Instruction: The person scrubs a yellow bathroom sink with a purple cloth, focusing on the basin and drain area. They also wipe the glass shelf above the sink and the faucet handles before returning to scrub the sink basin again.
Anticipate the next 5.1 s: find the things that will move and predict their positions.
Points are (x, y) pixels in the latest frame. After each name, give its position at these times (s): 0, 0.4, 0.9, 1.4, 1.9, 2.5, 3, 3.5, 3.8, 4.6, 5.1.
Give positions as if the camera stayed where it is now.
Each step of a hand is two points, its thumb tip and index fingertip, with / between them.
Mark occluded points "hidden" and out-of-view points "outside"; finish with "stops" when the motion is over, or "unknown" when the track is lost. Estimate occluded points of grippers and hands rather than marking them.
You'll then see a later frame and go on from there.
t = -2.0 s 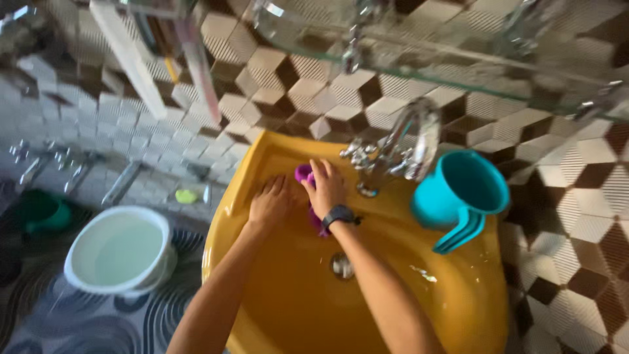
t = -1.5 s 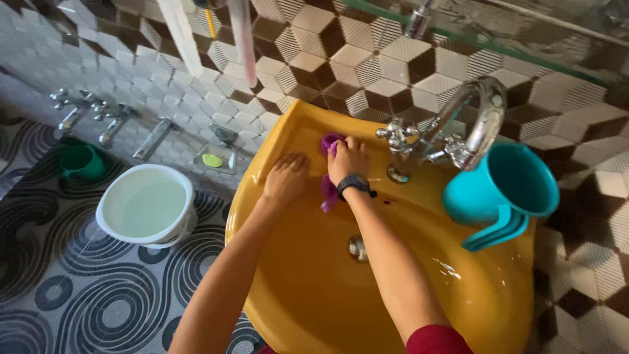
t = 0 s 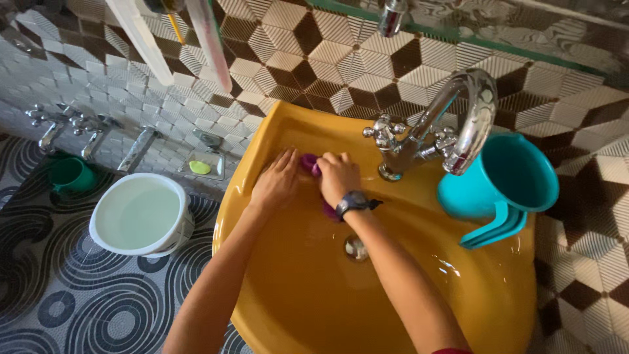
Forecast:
purple cloth: (314, 172) (304, 174) (302, 184) (301, 170) (306, 165) (306, 166) (310, 165) stops
left hand: (296, 175)/(293, 148) (296, 176)/(290, 146) (293, 173)/(289, 146) (290, 175)/(289, 144) (295, 175)/(291, 147) (296, 178)/(292, 152) (298, 178)/(295, 157) (296, 177)/(296, 158) stops
right hand: (325, 169)/(318, 165) (309, 167)/(308, 169) (305, 163)/(304, 163) (308, 162)/(309, 164) (313, 162)/(311, 165) (312, 162)/(310, 163) (316, 164)/(313, 167) (324, 165)/(320, 168) (324, 165)/(320, 167) (317, 173)/(317, 174) (320, 173)/(318, 174)

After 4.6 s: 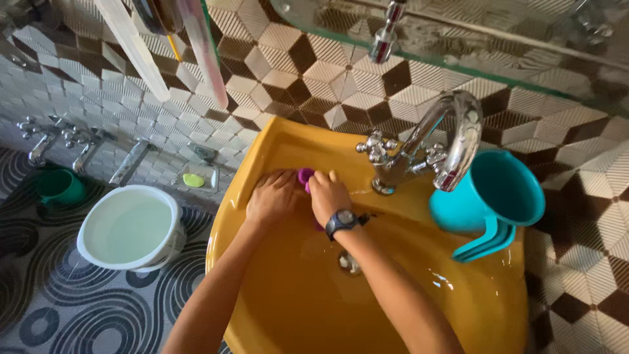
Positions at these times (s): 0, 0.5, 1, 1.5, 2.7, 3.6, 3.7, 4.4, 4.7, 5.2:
purple cloth: (307, 181) (308, 180) (308, 179) (311, 181) (314, 173) (332, 170) (326, 168) (316, 169) (336, 167) (336, 169)
left hand: (295, 193)/(294, 174) (295, 195)/(296, 176) (296, 195)/(295, 176) (302, 208)/(301, 173) (295, 199)/(293, 174) (294, 194)/(294, 174) stops
right hand: (314, 188)/(314, 188) (317, 187)/(314, 189) (317, 188)/(315, 189) (312, 158)/(315, 162) (311, 180)/(318, 170) (335, 171)/(339, 161) (330, 169)/(334, 160) (320, 176)/(323, 166) (339, 172)/(342, 161) (339, 174)/(341, 163)

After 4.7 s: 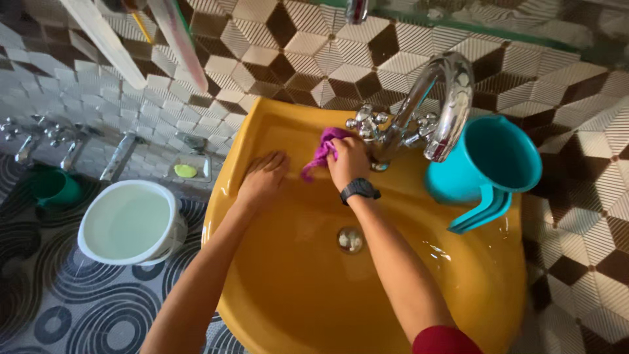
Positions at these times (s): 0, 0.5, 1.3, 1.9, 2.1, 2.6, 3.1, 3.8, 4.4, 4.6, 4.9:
purple cloth: (325, 148) (325, 150) (301, 155) (302, 156) (320, 149) (316, 150) (317, 149) (322, 151) (302, 173) (309, 195) (307, 236)
left hand: (283, 177)/(286, 157) (282, 178)/(285, 159) (285, 174)/(283, 153) (287, 176)/(287, 156) (290, 174)/(285, 152) (288, 173)/(287, 152) (289, 172)/(287, 151) (288, 173)/(287, 153) (295, 186)/(293, 164) (311, 216)/(305, 192) (294, 242)/(296, 225)
right hand: (329, 153)/(331, 140) (329, 155)/(330, 143) (307, 158)/(308, 148) (308, 156)/(305, 145) (328, 153)/(326, 140) (325, 152)/(321, 142) (327, 152)/(322, 140) (329, 154)/(329, 140) (308, 175)/(306, 169) (314, 195)/(314, 186) (311, 235)/(311, 230)

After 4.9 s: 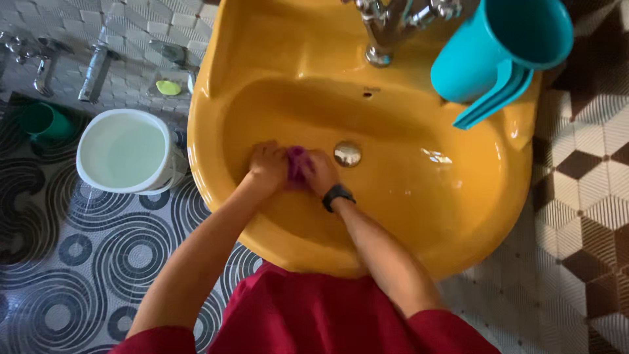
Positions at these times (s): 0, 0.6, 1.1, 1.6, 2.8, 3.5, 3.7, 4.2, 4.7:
purple cloth: (297, 165) (361, 166) (306, 184) (313, 189) (316, 181) (295, 192) (329, 200) (296, 213) (345, 213)
left hand: (284, 172)/(285, 154) (287, 188)/(293, 168) (287, 192)/(294, 168) (282, 172)/(284, 152) (291, 179)/(292, 161) (284, 182)/(289, 162) (284, 180)/(286, 160) (285, 186)/(288, 164) (282, 181)/(287, 160)
right hand: (301, 163)/(300, 159) (358, 178)/(361, 160) (310, 193)/(305, 172) (309, 191)/(318, 181) (338, 163)/(337, 158) (298, 197)/(297, 176) (339, 199)/(335, 184) (307, 214)/(306, 202) (347, 218)/(349, 212)

